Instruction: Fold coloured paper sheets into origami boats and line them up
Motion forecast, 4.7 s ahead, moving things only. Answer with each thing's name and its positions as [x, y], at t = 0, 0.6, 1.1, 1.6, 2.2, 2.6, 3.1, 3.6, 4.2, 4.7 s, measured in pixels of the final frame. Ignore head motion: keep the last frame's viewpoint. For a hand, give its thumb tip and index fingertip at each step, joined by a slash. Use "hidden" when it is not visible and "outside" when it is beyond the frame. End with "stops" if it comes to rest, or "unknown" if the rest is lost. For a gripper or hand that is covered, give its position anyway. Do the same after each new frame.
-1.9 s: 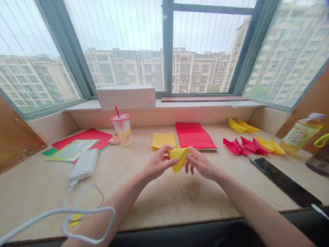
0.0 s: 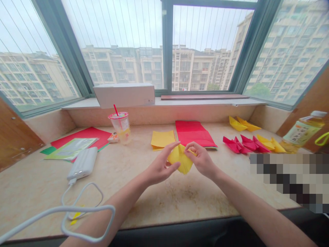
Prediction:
yellow origami boat: [181, 158] [179, 164] [181, 159] [189, 151] [189, 159] [185, 152] [186, 155] [188, 160] [182, 157] [186, 152]
left hand: [181, 164]/[181, 145] [180, 158]/[179, 163] [173, 150]/[171, 153] [178, 157]/[171, 161] [188, 177]/[188, 172] [179, 156]/[177, 149] [182, 162]/[178, 169] [180, 166]/[174, 168] [178, 155]/[175, 166] [180, 155]/[179, 169]
right hand: [184, 152]/[186, 152] [183, 160]/[182, 166] [189, 146]/[189, 151] [207, 137]/[203, 139] [199, 145]/[197, 146] [187, 150]/[185, 150] [188, 150]/[186, 160] [199, 149]/[187, 158] [187, 152]/[186, 170] [185, 154]/[183, 168]

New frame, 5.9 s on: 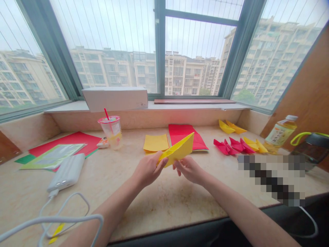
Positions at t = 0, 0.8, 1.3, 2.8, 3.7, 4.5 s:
yellow origami boat: [178, 150] [173, 153] [170, 154] [171, 159] [167, 162] [169, 157]
left hand: [168, 158]/[164, 163] [163, 161]/[165, 156] [162, 159]/[163, 160] [159, 158]/[162, 156] [158, 164]/[159, 168] [157, 156]/[161, 153]
right hand: [174, 161]/[174, 169] [180, 154]/[178, 152] [177, 158]/[175, 151] [178, 160]/[177, 153] [178, 168]/[175, 171] [179, 164]/[181, 168]

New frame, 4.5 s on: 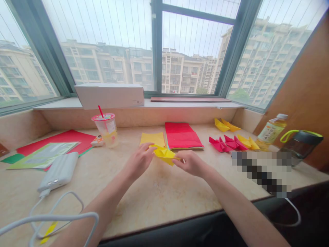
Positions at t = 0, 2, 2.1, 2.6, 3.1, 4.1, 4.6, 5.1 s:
yellow origami boat: [165, 154] [213, 127] stops
creased red paper sheet: [182, 135] [182, 135] [182, 135] [177, 132] [159, 156] [169, 161] [176, 160] [167, 152]
left hand: [153, 154]/[157, 151] [158, 159]/[160, 162] [158, 159]/[160, 162] [158, 157]/[160, 157] [151, 148]/[153, 146] [147, 143]/[153, 144] [154, 154]/[156, 144] [149, 145]/[150, 138]
right hand: [174, 162]/[176, 165] [200, 133]/[201, 130] [192, 138]/[192, 134] [186, 140]/[184, 145] [167, 180]/[161, 180] [185, 151]/[182, 148] [186, 146]/[183, 138] [183, 144]/[177, 142]

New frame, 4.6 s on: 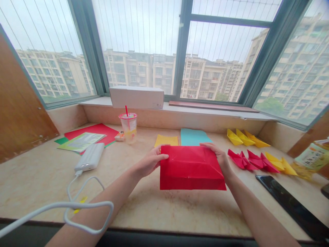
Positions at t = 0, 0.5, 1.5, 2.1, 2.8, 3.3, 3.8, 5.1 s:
creased red paper sheet: [190, 167] [182, 157] [184, 151] [181, 153] [174, 188] [181, 163] [180, 155] [185, 145]
left hand: [170, 156]/[172, 147] [165, 146]/[166, 140] [168, 148]/[169, 143] [160, 142]/[169, 143] [176, 166]/[182, 156] [161, 142]/[168, 145] [168, 149]/[167, 139] [165, 144]/[172, 147]
right hand: [202, 154]/[200, 145] [200, 151]/[193, 148] [200, 150]/[196, 145] [193, 162]/[187, 160] [192, 158]/[188, 149] [198, 151]/[200, 149] [198, 152]/[193, 145] [205, 155]/[197, 151]

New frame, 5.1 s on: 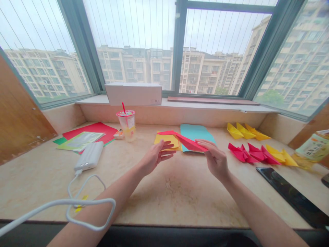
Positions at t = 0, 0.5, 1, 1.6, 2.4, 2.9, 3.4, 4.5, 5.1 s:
creased red paper sheet: [184, 141] [177, 138] [180, 144] [181, 172] [173, 174] [182, 169] [184, 146] [178, 147] [177, 147]
left hand: [164, 140]/[172, 143] [172, 150]/[176, 143] [171, 146]/[170, 141] [177, 157]/[176, 149] [174, 149]/[176, 156] [177, 153]/[172, 152] [178, 152]/[171, 151] [177, 153]/[175, 147] [180, 157]/[179, 150]
right hand: [205, 150]/[197, 146] [194, 155]/[190, 160] [191, 155]/[187, 157] [194, 153]/[186, 150] [185, 169]/[176, 159] [191, 154]/[190, 142] [188, 153]/[193, 138] [191, 154]/[186, 145] [188, 163]/[178, 150]

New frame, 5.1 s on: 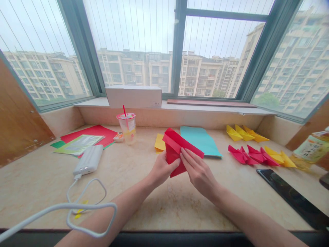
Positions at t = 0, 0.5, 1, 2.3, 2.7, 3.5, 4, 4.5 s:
creased red paper sheet: [179, 150] [176, 150] [174, 155] [183, 147] [176, 149] [178, 146] stops
left hand: [182, 159]/[181, 152] [179, 154]/[179, 151] [183, 164]/[182, 160] [188, 164]/[189, 154] [182, 163]/[184, 155] [177, 154]/[177, 148] [176, 151]/[176, 148] [172, 149]/[172, 144]
right hand: [189, 165]/[180, 153] [187, 165]/[179, 154] [183, 168]/[182, 150] [190, 155]/[190, 147] [184, 164]/[176, 155] [197, 150]/[203, 143] [200, 149]/[204, 147] [196, 150]/[192, 152]

